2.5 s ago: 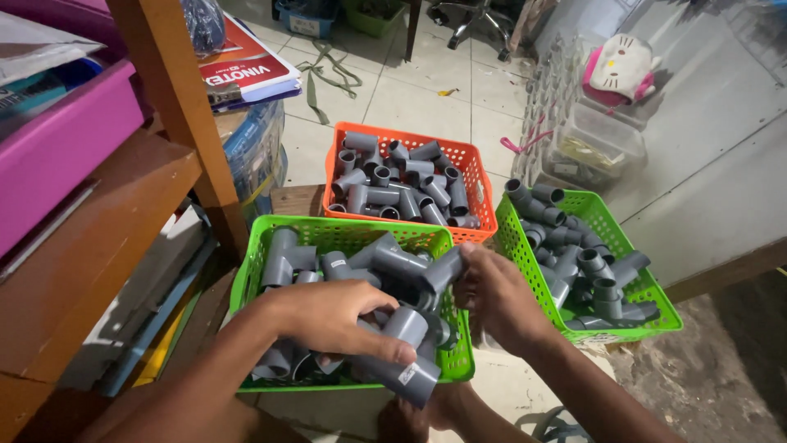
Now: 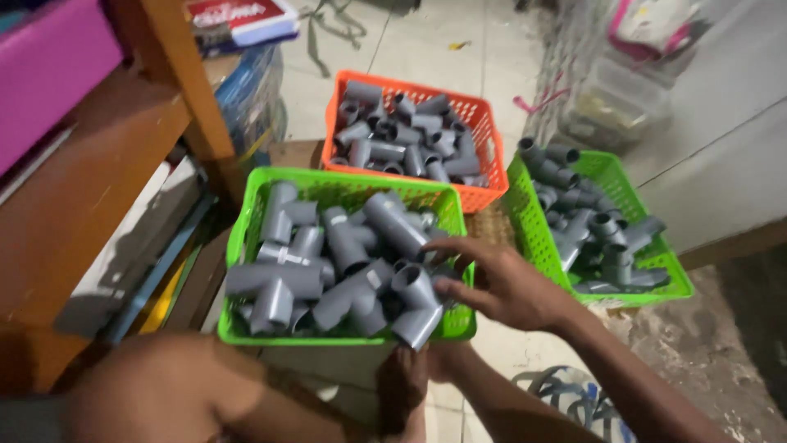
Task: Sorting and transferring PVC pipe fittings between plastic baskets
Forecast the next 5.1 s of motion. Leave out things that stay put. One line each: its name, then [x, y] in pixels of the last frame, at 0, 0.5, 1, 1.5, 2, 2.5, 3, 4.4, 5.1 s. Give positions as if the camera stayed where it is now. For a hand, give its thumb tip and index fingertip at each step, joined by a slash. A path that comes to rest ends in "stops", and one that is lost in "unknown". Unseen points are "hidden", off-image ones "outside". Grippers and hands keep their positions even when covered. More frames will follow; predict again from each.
gray PVC tee fitting: [418, 308] [408, 305] [442, 309] stops
gray PVC tee fitting: [637, 237] [637, 237] [637, 237] [637, 237] [632, 236] [652, 237] [447, 139] [383, 254] [383, 183]
small gray PVC fitting: hidden hidden hidden hidden hidden [695, 225] [496, 136] [456, 113] [456, 113]
right hand: [438, 284]/[424, 242] [430, 285]/[414, 245] [457, 276]/[445, 236] [598, 264]/[620, 229] [613, 259]/[616, 240] [672, 217]/[659, 213] [479, 119]/[464, 129] [495, 191]/[522, 151] [417, 234]/[431, 215]

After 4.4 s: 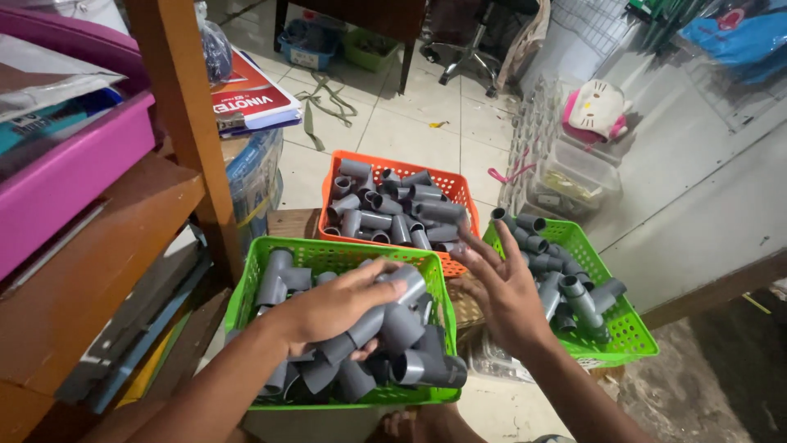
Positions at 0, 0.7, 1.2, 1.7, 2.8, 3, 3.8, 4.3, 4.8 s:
gray PVC tee fitting: [379, 314] [379, 253] [313, 213] [354, 228] [348, 297] [349, 293] [332, 290] stops
gray PVC tee fitting: [593, 303] [593, 303] [593, 303] [593, 303] [595, 289] [592, 289] [636, 271] [462, 287] [400, 295]
left hand: [399, 288]/[403, 264] [380, 247]/[347, 234] [317, 199]/[291, 184] [367, 244]/[358, 179] [329, 326]/[354, 274] [341, 311]/[347, 259] [362, 262]/[369, 220] [421, 280]/[440, 259] [406, 274]/[387, 281]
right hand: [473, 258]/[494, 223] [407, 296]/[419, 279] [429, 274]/[430, 272] [458, 265]/[463, 231] [569, 312]/[581, 276] [570, 312]/[587, 275] [628, 271]/[626, 250] [475, 302]/[461, 260] [473, 295]/[463, 296]

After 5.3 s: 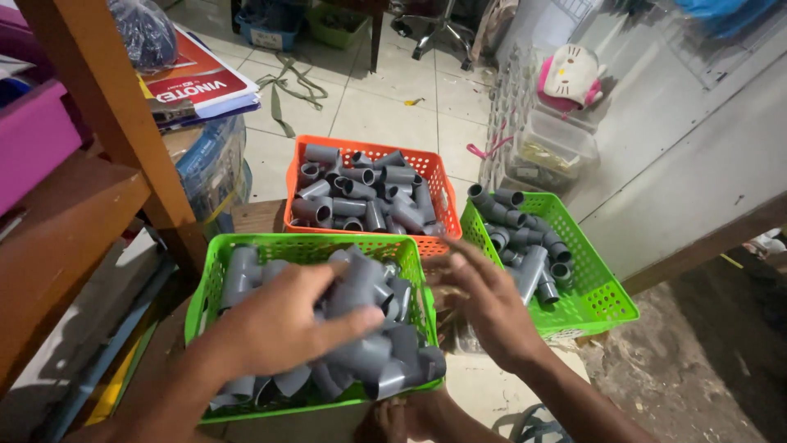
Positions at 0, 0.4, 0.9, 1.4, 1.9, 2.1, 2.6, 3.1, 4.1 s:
gray PVC tee fitting: [357, 314] [380, 378] [356, 401] [387, 312] [411, 253] [386, 246] stops
gray PVC tee fitting: [529, 272] [529, 272] [529, 272] [529, 272] [529, 272] [529, 272] [529, 272] [530, 265] [498, 222]
small gray PVC elbow fitting: hidden [406, 308] [418, 289] [429, 169] stops
left hand: [380, 317]/[373, 305] [406, 382]/[399, 354] [392, 399]/[386, 376] [378, 316]/[387, 257] [309, 224]/[302, 176] [306, 221]/[301, 177] [321, 259]/[330, 237] [321, 255]/[329, 236] [357, 260]/[364, 219]
right hand: [453, 263]/[442, 238] [412, 331]/[392, 321] [449, 275]/[441, 277] [420, 322]/[400, 292] [427, 287]/[432, 247] [420, 294]/[411, 273] [534, 264]/[549, 242] [514, 278]/[546, 250] [514, 220]/[506, 207]

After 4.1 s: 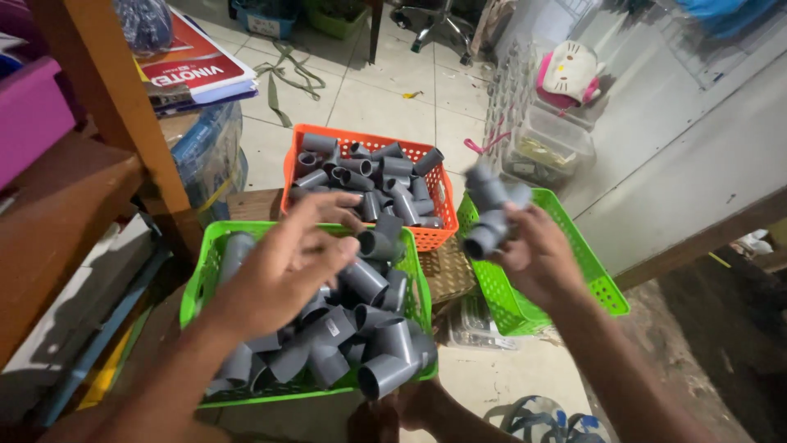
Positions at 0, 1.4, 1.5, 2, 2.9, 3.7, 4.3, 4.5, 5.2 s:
gray PVC tee fitting: [492, 212] [334, 242] [334, 243] [362, 311] [353, 354] [375, 295] [420, 255] [415, 264] [388, 302]
small gray PVC fitting: [482, 240] [419, 244] [414, 245] [303, 198] [303, 198] [303, 198] [303, 198] hidden hidden
small gray PVC fitting: [480, 178] [307, 188] [306, 188] [357, 251] [375, 273] [320, 174] [320, 174] hidden hidden
small gray PVC fitting: hidden hidden hidden hidden hidden [340, 300] [327, 255] [320, 173] [325, 171]
left hand: [351, 247]/[359, 207] [325, 242]/[325, 259] [317, 239]/[322, 254] [363, 311]/[347, 318] [363, 350]/[337, 358] [359, 317]/[367, 297] [321, 253]/[327, 261] [325, 217]/[314, 168] [304, 210]/[311, 189]
right hand: [508, 212]/[500, 200] [434, 229]/[430, 228] [431, 231]/[432, 226] [397, 258]/[383, 221] [396, 253]/[381, 251] [369, 314]/[356, 279] [437, 228]/[427, 241] [428, 233]/[425, 249] [405, 260]/[395, 263]

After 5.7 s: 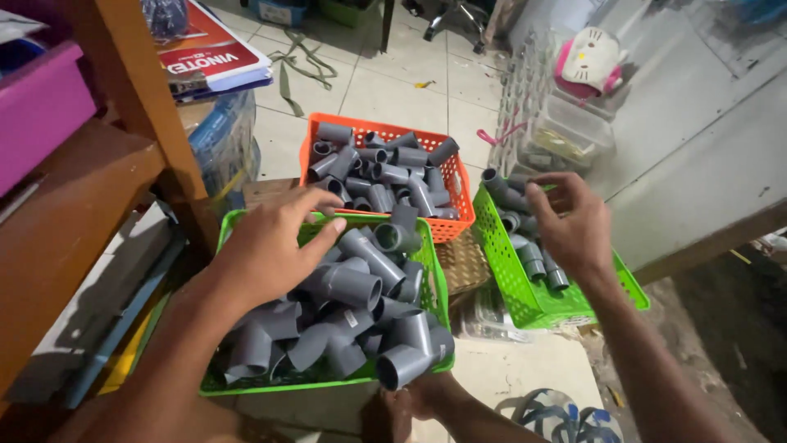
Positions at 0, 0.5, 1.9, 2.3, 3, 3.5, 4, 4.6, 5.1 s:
gray PVC tee fitting: [505, 192] [505, 192] [508, 188] [556, 176] [574, 203] [361, 212] [288, 164] [339, 292] [308, 260]
small gray PVC fitting: hidden hidden hidden hidden hidden [387, 270] [379, 245] [323, 159] [323, 159]
small gray PVC elbow fitting: hidden hidden hidden hidden hidden hidden hidden [406, 277] [457, 211]
left hand: [335, 227]/[339, 207] [344, 259]/[349, 239] [349, 261]/[353, 236] [356, 258]/[356, 230] [359, 240]/[360, 214] [354, 211]/[362, 185] [283, 165]/[285, 142] [353, 269]/[373, 264] [309, 229]/[325, 228]
right hand: [519, 195]/[531, 185] [516, 272]/[533, 240] [506, 207]/[512, 191] [554, 190]/[558, 184] [587, 204]/[572, 210] [367, 249]/[357, 237] [384, 264]/[380, 264] [395, 252]/[376, 253] [467, 209]/[464, 219]

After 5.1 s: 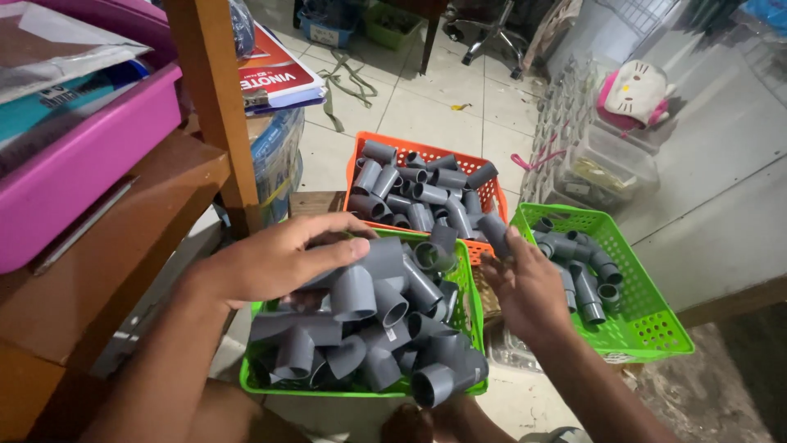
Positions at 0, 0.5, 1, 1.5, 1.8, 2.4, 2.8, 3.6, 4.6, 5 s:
gray PVC tee fitting: [360, 272] [385, 292] [444, 263] [418, 275] [401, 271] stops
gray PVC tee fitting: [561, 246] [561, 246] [561, 246] [561, 246] [561, 246] [556, 246] [544, 243] [572, 209] [376, 276] [365, 270]
small gray PVC elbow fitting: [494, 234] [484, 200] stops
small gray PVC elbow fitting: hidden hidden hidden hidden hidden hidden hidden hidden [441, 299] [470, 185]
left hand: [362, 243]/[373, 243] [398, 293]/[406, 267] [410, 253]/[413, 234] [378, 212]/[382, 201] [375, 216]/[365, 213] [361, 196]/[329, 237] [368, 204]/[335, 240] [388, 216]/[367, 226] [382, 237]/[359, 260] [377, 234]/[353, 259]
right hand: [507, 234]/[502, 243] [462, 263]/[444, 235] [470, 257]/[457, 248] [442, 305]/[446, 263] [482, 272]/[476, 256] [577, 269]/[574, 236] [555, 259]/[546, 229] [577, 235]/[564, 238] [437, 293]/[435, 299] [487, 262]/[504, 208]

